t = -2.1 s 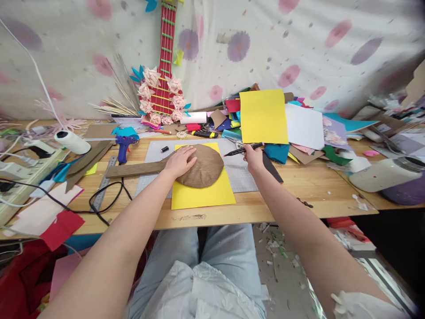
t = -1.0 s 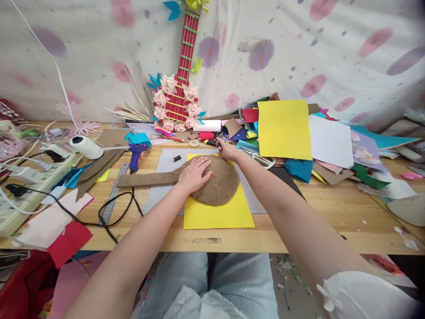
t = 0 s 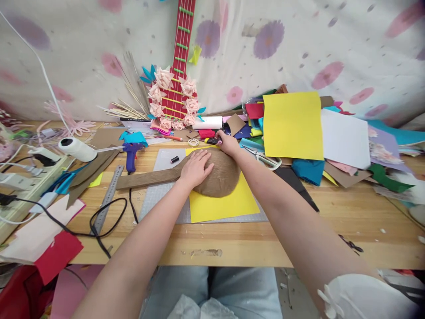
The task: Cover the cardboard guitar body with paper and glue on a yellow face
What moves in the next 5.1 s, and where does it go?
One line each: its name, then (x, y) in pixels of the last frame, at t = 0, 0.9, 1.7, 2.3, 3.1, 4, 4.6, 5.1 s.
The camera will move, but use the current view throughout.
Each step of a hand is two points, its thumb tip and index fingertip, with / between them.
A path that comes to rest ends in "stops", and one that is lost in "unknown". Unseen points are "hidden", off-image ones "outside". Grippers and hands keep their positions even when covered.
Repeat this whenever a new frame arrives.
black marker: (219, 142) (213, 190) (203, 196) (227, 199) (254, 187) (258, 164) (262, 158) (257, 161)
left hand: (213, 165)/(211, 155) (208, 164)/(211, 159) (211, 168)/(211, 159) (217, 174)/(211, 160) stops
right hand: (218, 142)/(216, 138) (207, 194)/(203, 190) (198, 199)/(196, 196) (222, 203)/(217, 198) (257, 191)/(247, 186) (258, 162)/(256, 162) (266, 155)/(265, 155) (253, 159)/(254, 161)

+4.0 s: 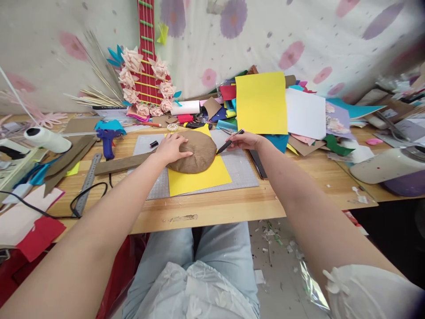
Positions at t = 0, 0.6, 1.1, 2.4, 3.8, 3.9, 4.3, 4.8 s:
black marker: (230, 142) (234, 136) (228, 140) (195, 125) (156, 136) (156, 136) (149, 135) (148, 130)
black marker cap: (153, 144) (153, 144) (153, 144) (151, 135) (157, 139) (158, 139) (157, 142) hidden
left hand: (192, 154)/(187, 142) (192, 153)/(187, 142) (192, 153)/(187, 142) (156, 140)/(155, 135) (159, 142)/(161, 139) (159, 142)/(162, 139) (158, 145)/(160, 141) (148, 134)/(136, 126)
right hand: (229, 140)/(228, 140) (236, 133)/(236, 134) (225, 137)/(226, 140) (202, 122)/(201, 124) (184, 123)/(179, 133) (184, 123)/(179, 133) (178, 118)/(174, 130) (208, 128)/(210, 132)

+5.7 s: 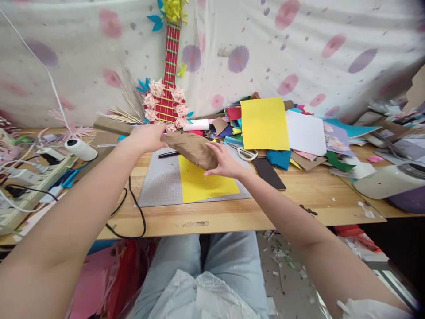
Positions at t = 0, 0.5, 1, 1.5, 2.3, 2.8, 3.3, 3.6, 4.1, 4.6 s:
cardboard guitar body: (189, 148) (202, 129) (212, 115) (218, 118) (205, 115) (194, 114) stops
yellow paper sheet: (205, 178) (205, 178) (205, 178) (213, 167) (173, 152) (165, 145) (169, 149) (177, 161) (173, 143) (181, 146)
black marker: (170, 154) (182, 152) (169, 144) stops
white-handled scissors: (245, 153) (245, 153) (245, 153) (245, 153) (245, 153) (245, 153) (240, 151) (239, 152) (232, 151) (223, 150)
left hand: (167, 147)/(165, 132) (177, 152)/(180, 141) (174, 157)/(160, 147) (194, 155)/(188, 150) (158, 162)/(157, 160) (154, 162)/(152, 159) (154, 162)/(152, 157) (158, 164)/(157, 162) (167, 163)/(162, 160) (178, 163)/(172, 159)
right hand: (206, 174)/(206, 144) (224, 140)/(226, 131) (229, 129)/(231, 126) (233, 132)/(236, 129) (225, 123)/(227, 121) (215, 134)/(226, 124) (241, 153)/(243, 153) (240, 153)/(243, 151) (227, 154)/(229, 155) (213, 154)/(219, 153)

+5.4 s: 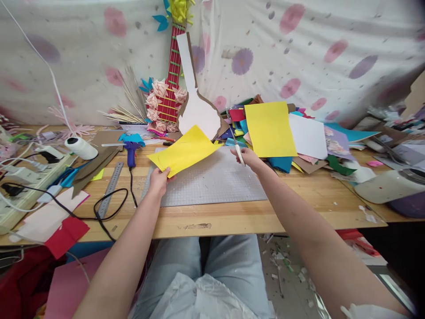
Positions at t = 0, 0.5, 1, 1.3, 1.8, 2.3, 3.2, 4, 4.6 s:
yellow paper sheet: (186, 152) (194, 153) (193, 153) (194, 153) stops
white-handled scissors: (238, 152) (233, 164) (233, 167) (229, 164) (228, 162) (229, 162) (229, 162) (229, 163) (233, 164)
left hand: (170, 168)/(169, 165) (185, 170)/(181, 170) (185, 169)/(182, 168) (191, 171)/(190, 167) (192, 172)/(191, 167) (192, 172)/(191, 168) (192, 172)/(191, 167) (193, 173)/(192, 169) (184, 171)/(178, 164)
right hand: (228, 152)/(237, 156) (226, 156)/(229, 171) (225, 159)/(230, 175) (222, 155)/(225, 170) (223, 154)/(226, 169) (223, 153)/(226, 169) (222, 153)/(226, 168) (223, 156)/(226, 167) (226, 157)/(231, 169)

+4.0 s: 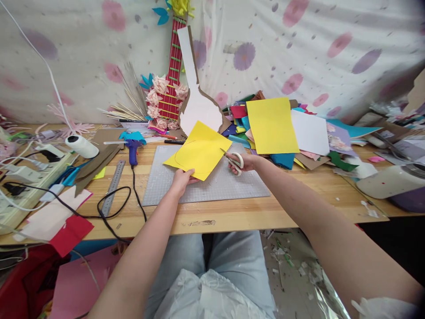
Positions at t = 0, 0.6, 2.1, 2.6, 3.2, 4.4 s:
left hand: (196, 170)/(195, 167) (187, 168)/(181, 162) (183, 167)/(176, 161) stops

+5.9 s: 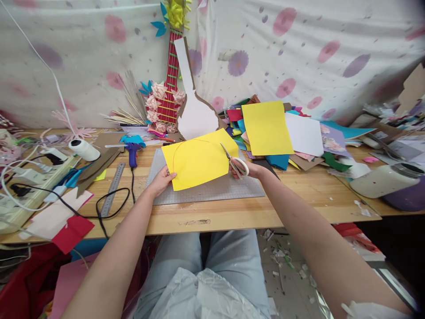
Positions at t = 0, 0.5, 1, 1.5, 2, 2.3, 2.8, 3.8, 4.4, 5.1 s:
yellow paper sheet: (199, 160) (197, 159) (198, 162) (198, 165) (197, 165) (197, 165) (196, 166) (192, 169) (192, 170) (190, 172)
left hand: (180, 175)/(178, 165) (179, 174)/(177, 166) (179, 175)/(178, 166) (177, 176)/(177, 167) (178, 176)/(177, 166) (177, 177)/(177, 167) (175, 177)/(176, 167) (171, 178)/(174, 169) (171, 179)/(174, 170) (168, 179)/(172, 172)

